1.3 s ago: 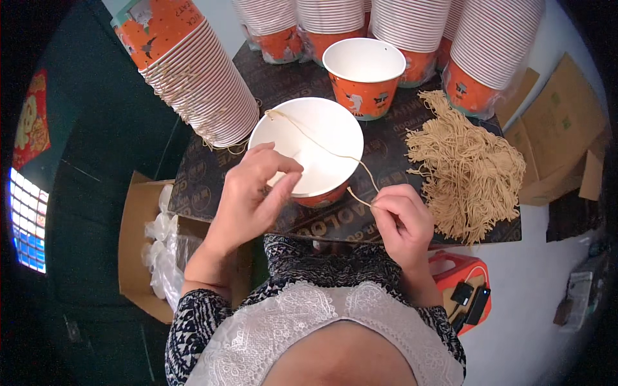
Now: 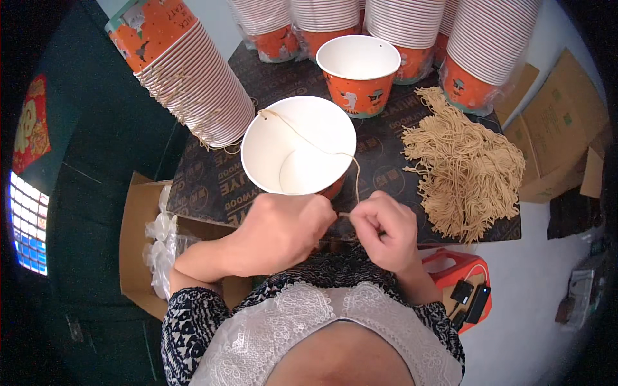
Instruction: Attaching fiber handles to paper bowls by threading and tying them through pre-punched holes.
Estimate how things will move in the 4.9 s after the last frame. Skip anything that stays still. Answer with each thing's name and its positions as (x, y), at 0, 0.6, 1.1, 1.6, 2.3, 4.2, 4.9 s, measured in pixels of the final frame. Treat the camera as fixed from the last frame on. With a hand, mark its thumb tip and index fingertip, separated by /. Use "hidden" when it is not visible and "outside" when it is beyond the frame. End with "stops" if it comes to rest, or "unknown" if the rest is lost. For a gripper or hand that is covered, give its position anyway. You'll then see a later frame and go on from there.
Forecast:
tan fiber string: (342, 153) (340, 149) (341, 147) (339, 146) (347, 151) (323, 149) (328, 153)
left hand: (321, 224)/(321, 219) (303, 160)/(308, 156) (321, 175)/(329, 166) (330, 182)/(330, 181) (332, 175)/(319, 177) (345, 195)/(340, 181) (347, 196)/(340, 185)
right hand: (356, 214)/(360, 214) (354, 195)/(359, 194) (352, 193)/(356, 190) (343, 189)/(349, 185) (362, 172)/(361, 167) (355, 189)/(358, 176) (354, 186)/(356, 180)

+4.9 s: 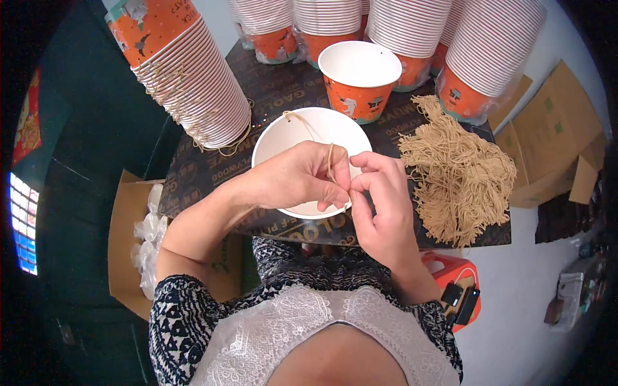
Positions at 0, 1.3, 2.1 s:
tan fiber string: (330, 159) (326, 167) (310, 173)
left hand: (348, 202)/(341, 191) (345, 203)/(341, 197) (330, 211)/(333, 207)

